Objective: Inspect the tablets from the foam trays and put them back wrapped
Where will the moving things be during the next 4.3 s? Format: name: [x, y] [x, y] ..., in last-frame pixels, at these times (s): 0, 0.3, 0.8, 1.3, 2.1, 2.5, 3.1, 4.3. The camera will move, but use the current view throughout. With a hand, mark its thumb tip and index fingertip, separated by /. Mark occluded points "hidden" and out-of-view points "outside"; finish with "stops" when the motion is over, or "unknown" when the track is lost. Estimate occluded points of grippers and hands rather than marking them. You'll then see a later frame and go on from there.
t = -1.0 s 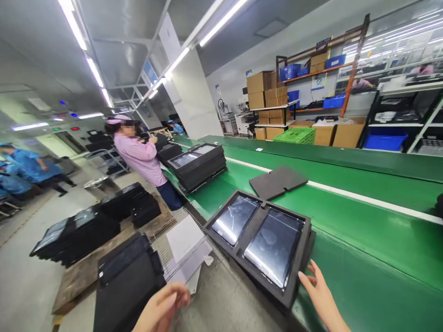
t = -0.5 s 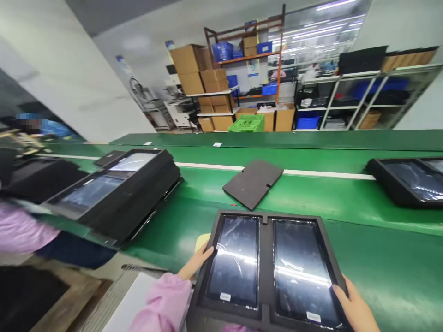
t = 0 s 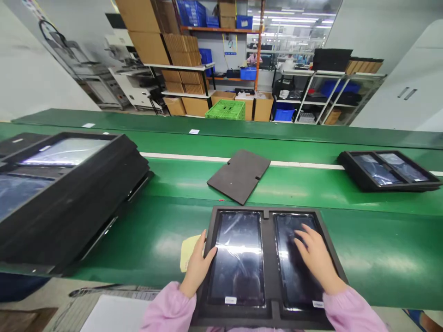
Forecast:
left hand: [214, 245]/[204, 230] [214, 252]/[203, 234] [212, 251]/[205, 234] [213, 252]/[206, 231] [222, 223]/[211, 203] [222, 223]/[217, 203] [285, 290]/[294, 279] [270, 249]/[274, 224]
right hand: [295, 239]/[294, 233] [252, 216]/[255, 207] [251, 217]/[255, 215] [240, 260]/[239, 268] [246, 237]/[248, 242] [255, 259]/[244, 257] [306, 217]/[306, 217] [311, 247]/[313, 250]

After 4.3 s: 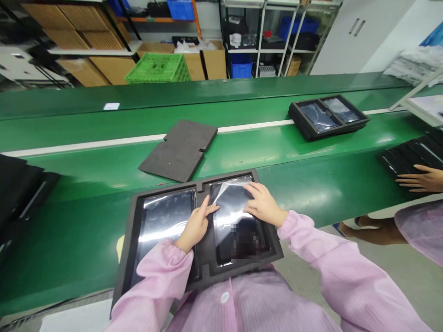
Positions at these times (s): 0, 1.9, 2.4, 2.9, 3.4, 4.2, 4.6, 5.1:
film-wrapped dark tablet: [165, 231] hidden hidden [176, 249] [185, 256] [244, 216] [228, 222] [220, 221]
film-wrapped dark tablet: [239, 221] hidden hidden [167, 269] [177, 269] [227, 224] [220, 224] [210, 222]

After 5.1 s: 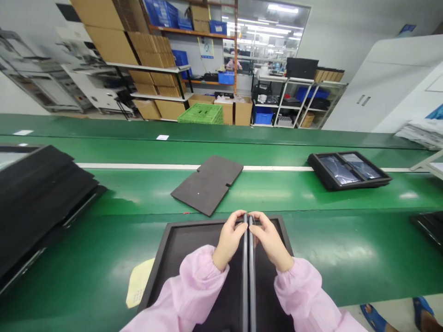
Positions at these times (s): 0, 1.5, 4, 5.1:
film-wrapped dark tablet: [252, 275] [249, 266] [272, 316] [252, 293]
film-wrapped dark tablet: [245, 275] [243, 268] [260, 302] hidden
left hand: [245, 222]/[246, 213] [246, 236]/[244, 213] [253, 265]/[252, 233] [205, 309]/[235, 277]
right hand: [250, 227]/[249, 216] [247, 237]/[246, 215] [276, 267]/[268, 233] [280, 270]/[282, 262]

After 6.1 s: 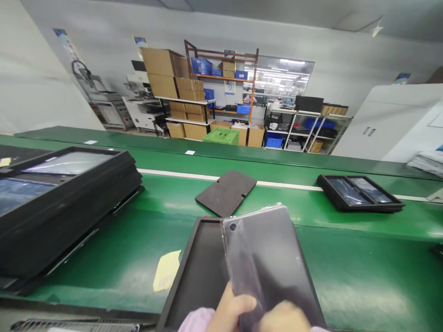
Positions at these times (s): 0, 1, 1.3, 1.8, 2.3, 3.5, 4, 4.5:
black foam tray: [232, 275] [232, 275] [232, 275] [232, 275] [232, 275] [239, 270] [356, 274] [356, 274]
film-wrapped dark tablet: [270, 267] [279, 269] [277, 271] [277, 271] [277, 271] [274, 278] [378, 307] [378, 307]
film-wrapped dark tablet: hidden [208, 277] [223, 279] [249, 262] [249, 251] [205, 261] [337, 241] [337, 241]
left hand: [254, 300]/[256, 278] [188, 306]/[179, 303] [196, 305]/[197, 291] [224, 302]/[225, 291] [230, 305]/[232, 262] unknown
right hand: [285, 288]/[286, 304] [258, 265]/[259, 257] [269, 242]/[266, 241] [212, 305]/[212, 329] [232, 292]/[239, 256] [306, 274]/[301, 275] unknown

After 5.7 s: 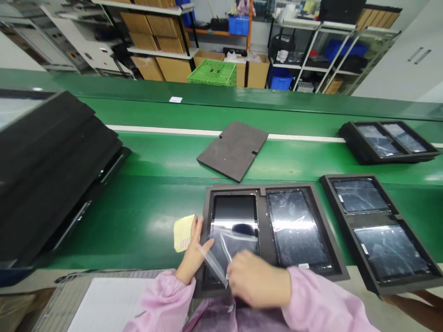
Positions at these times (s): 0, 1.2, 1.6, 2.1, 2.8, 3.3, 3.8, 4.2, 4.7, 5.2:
film-wrapped dark tablet: [233, 238] [233, 238] [233, 238] [233, 238] [233, 238] [233, 238] [233, 238] [238, 250] [255, 239] [340, 269]
film-wrapped dark tablet: [298, 231] [298, 231] [298, 231] [298, 231] [298, 231] [298, 231] [268, 241] [239, 237] [252, 244] [327, 270]
left hand: [212, 237]/[209, 224] [215, 214]/[192, 201] [283, 248]/[288, 235] [279, 235]/[274, 225] [265, 224]/[269, 202] [277, 226]/[270, 220] [252, 223]/[244, 211] [219, 236]/[215, 223] [228, 232]/[224, 221] [319, 303]/[310, 264]
right hand: [235, 277]/[242, 280] [279, 233]/[266, 228] [299, 193]/[301, 193] [326, 254]/[326, 257] [306, 207]/[302, 209] [328, 273]/[312, 270] [284, 230]/[278, 225] [252, 225]/[256, 228] [282, 258]/[276, 239] [357, 274]/[349, 249]

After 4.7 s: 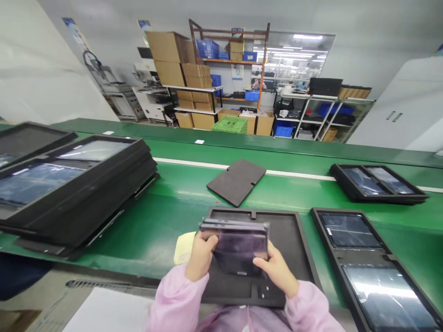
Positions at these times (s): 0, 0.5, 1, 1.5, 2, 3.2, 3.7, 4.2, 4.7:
film-wrapped dark tablet: [235, 240] [280, 252] [281, 246] [274, 242] [291, 248] [279, 237] [279, 234] [281, 240] [299, 248]
film-wrapped dark tablet: [235, 250] [280, 262] [281, 257] [273, 251] [283, 253] [274, 245] [274, 243] [275, 246] [290, 252]
left hand: [218, 234]/[217, 229] [265, 273]/[264, 250] [265, 266]/[264, 244] [257, 252]/[253, 236] [274, 218]/[267, 211] [270, 206]/[268, 200] [271, 210]/[269, 199] [273, 214]/[267, 201] [283, 234]/[285, 215]
right hand: [254, 259]/[253, 246] [298, 264]/[298, 250] [302, 259]/[298, 244] [286, 250]/[285, 242] [284, 246]/[287, 227] [272, 206]/[270, 201] [272, 211]/[270, 199] [274, 216]/[273, 199] [298, 227]/[297, 211]

